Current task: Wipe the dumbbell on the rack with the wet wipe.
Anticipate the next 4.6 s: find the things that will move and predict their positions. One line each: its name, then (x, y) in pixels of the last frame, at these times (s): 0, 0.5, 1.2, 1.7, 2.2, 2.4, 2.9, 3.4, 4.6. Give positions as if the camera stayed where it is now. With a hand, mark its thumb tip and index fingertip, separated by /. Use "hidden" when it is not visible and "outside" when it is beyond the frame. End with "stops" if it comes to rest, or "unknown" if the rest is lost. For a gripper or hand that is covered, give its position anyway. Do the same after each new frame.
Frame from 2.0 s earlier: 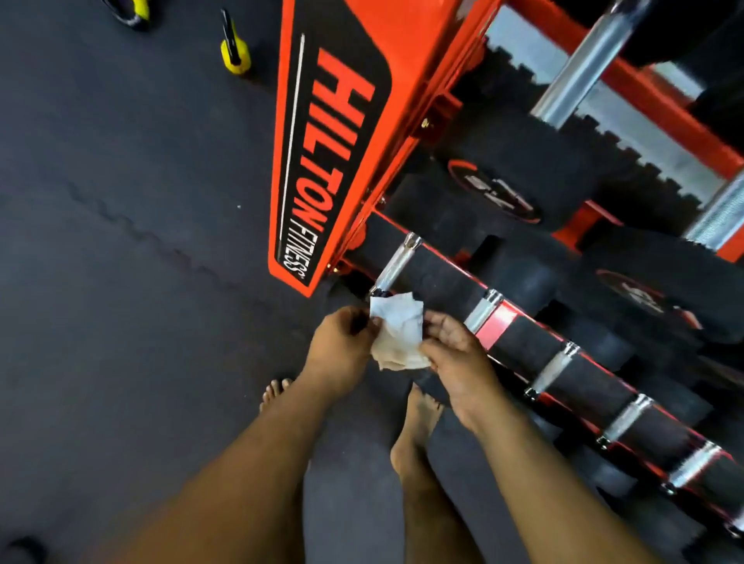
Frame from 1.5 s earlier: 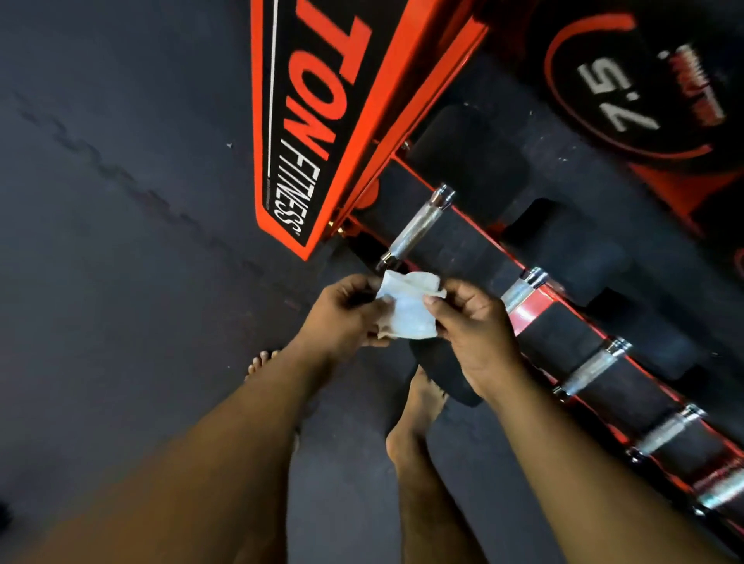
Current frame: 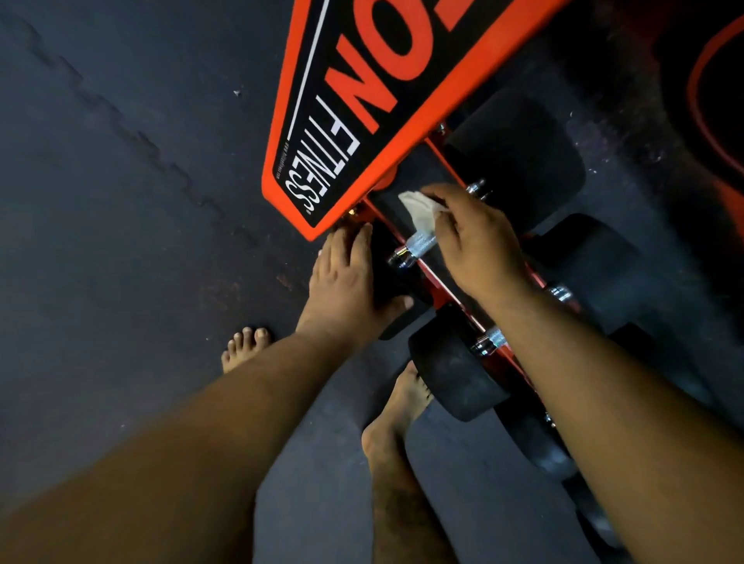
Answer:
white wet wipe: (423, 210) (440, 213) (441, 205) (438, 211) (411, 273) (439, 266) (440, 243) (457, 227) (436, 213)
left hand: (408, 299)/(364, 222) (418, 313)/(351, 223) (411, 316)/(351, 221) stops
right hand: (441, 214)/(429, 190) (429, 263)/(419, 223) (442, 242)/(415, 223) (450, 253)/(412, 217) (429, 294)/(413, 265) (446, 262)/(438, 253) (433, 224)/(435, 220) (450, 189)/(449, 195) (445, 197)/(435, 204)

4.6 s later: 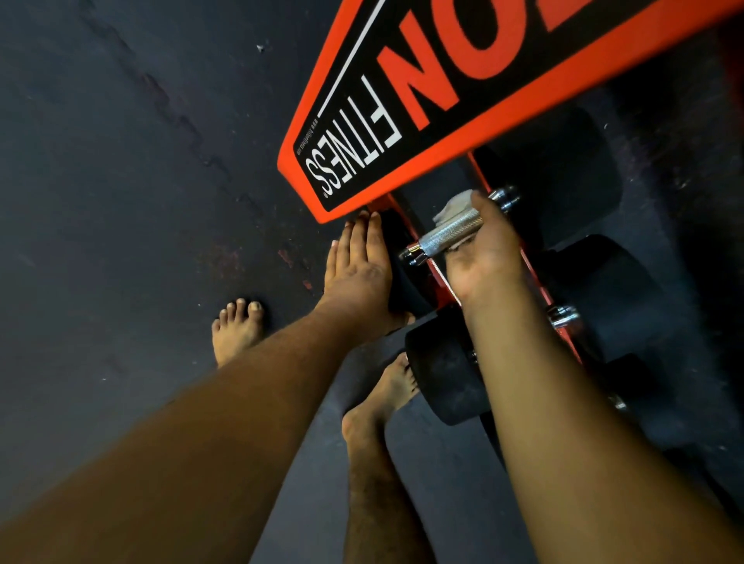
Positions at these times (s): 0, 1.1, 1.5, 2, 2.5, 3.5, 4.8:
white wet wipe: (457, 214) (446, 239) (476, 194) (427, 228) (487, 231) (438, 229) (502, 337)
left hand: (415, 315)/(368, 211) (416, 315)/(367, 211) (415, 315)/(368, 211) (418, 316)/(368, 210) (416, 317)/(368, 208) (417, 316)/(367, 209) (493, 411)/(443, 332)
right hand: (469, 199)/(456, 205) (453, 246)/(449, 226) (473, 247)/(466, 197) (434, 273)/(409, 234) (498, 237)/(496, 226) (447, 220)/(440, 222) (501, 377)/(479, 343)

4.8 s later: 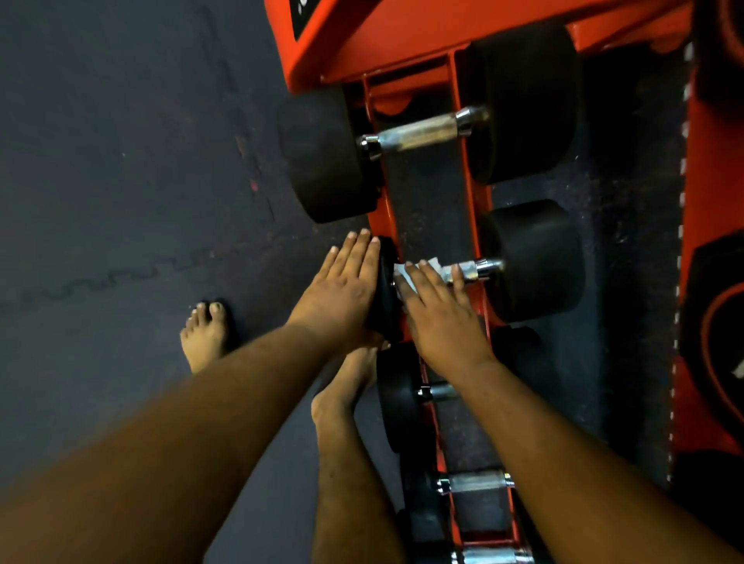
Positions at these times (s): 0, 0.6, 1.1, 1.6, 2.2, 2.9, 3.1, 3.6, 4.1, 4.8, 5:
white wet wipe: (428, 273) hidden hidden (419, 268) (456, 291) (460, 261) (464, 279) (447, 266) (414, 299) (431, 315) (462, 291)
right hand: (413, 315)/(404, 273) (409, 294)/(410, 269) (434, 308)/(448, 267) (422, 306)/(401, 266) (457, 287)/(457, 275) (476, 242)/(463, 244) (474, 249)/(468, 253) (454, 253)/(441, 253) (407, 291)/(402, 289) (436, 328)/(432, 304) (460, 291)/(464, 277)

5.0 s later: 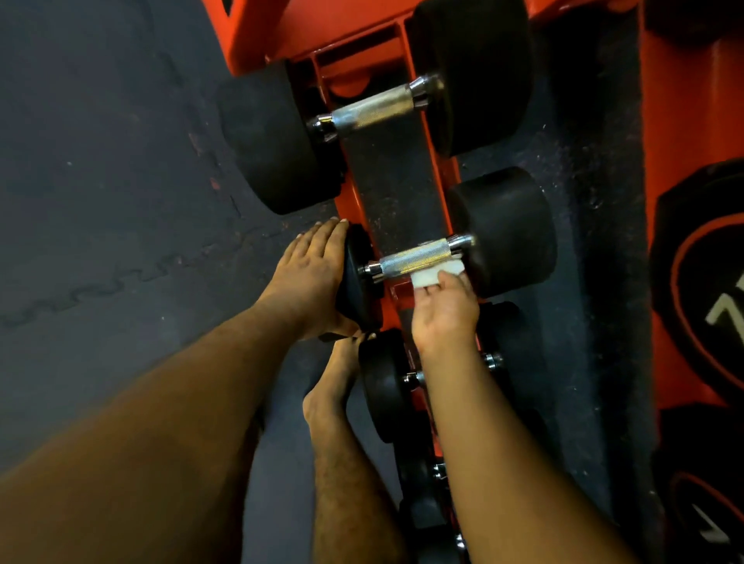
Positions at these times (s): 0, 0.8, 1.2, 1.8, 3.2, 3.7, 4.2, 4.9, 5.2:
white wet wipe: (436, 273) (424, 256) (387, 254) (430, 366) (467, 355) (425, 405) (464, 385) (466, 362) (465, 360)
left hand: (368, 334)/(340, 214) (362, 337)/(339, 216) (364, 334)/(339, 217) (425, 441)/(393, 351) (419, 448)/(392, 340) stops
right hand: (434, 274)/(437, 259) (430, 277)/(428, 243) (387, 290)/(372, 254) (418, 408)/(408, 365) (458, 399)/(460, 358) (437, 423)/(423, 394) (470, 370)/(464, 364) (476, 349)/(465, 345) (476, 346)/(465, 346)

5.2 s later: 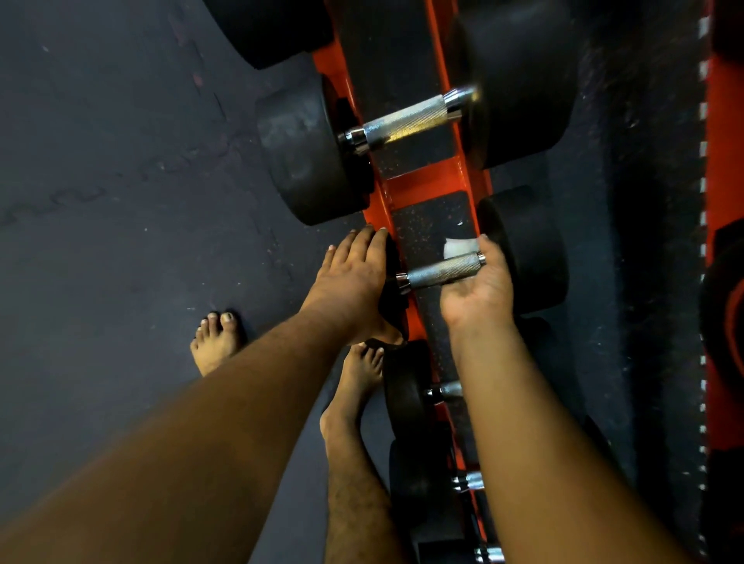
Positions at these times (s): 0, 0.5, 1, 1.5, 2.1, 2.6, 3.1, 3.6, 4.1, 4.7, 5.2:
white wet wipe: (462, 251) (453, 280) (424, 265) (428, 257) (458, 261) (437, 261) (425, 276) (414, 309) (464, 373) (467, 371) (471, 379)
left hand: (403, 343)/(380, 221) (404, 344)/(380, 223) (405, 343)/(381, 222) (405, 345)/(382, 223) (404, 344)/(380, 222) (401, 343)/(377, 221) (401, 343)/(379, 222) (383, 334)/(365, 238) (438, 457)/(421, 362) (437, 462)/(413, 355) (435, 458)/(412, 355)
right hand: (475, 234)/(462, 235) (460, 245)/(455, 249) (441, 260)/(428, 263) (409, 274)/(393, 252) (460, 270)/(455, 257) (451, 253)/(439, 248) (435, 286)/(426, 265) (430, 335)/(410, 301) (438, 410)/(432, 367) (455, 410)/(443, 372) (480, 423)/(463, 379)

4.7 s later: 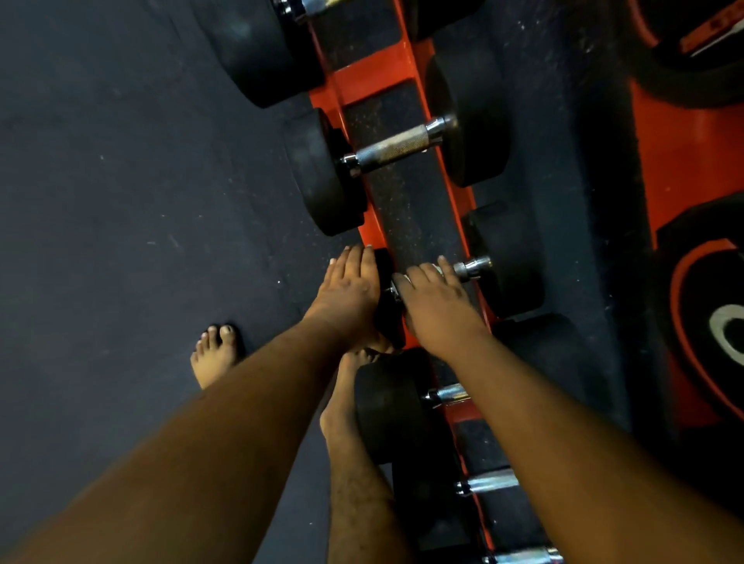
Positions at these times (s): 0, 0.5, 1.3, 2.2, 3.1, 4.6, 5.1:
white wet wipe: (428, 271) (431, 273) (411, 272) (442, 270) (415, 303) (414, 283) (415, 274)
right hand: (417, 312)/(404, 276) (442, 317)/(423, 276) (411, 315)/(395, 275) (450, 317)/(435, 270) (419, 298)/(421, 287) (425, 272)/(418, 275) (417, 309)/(398, 268)

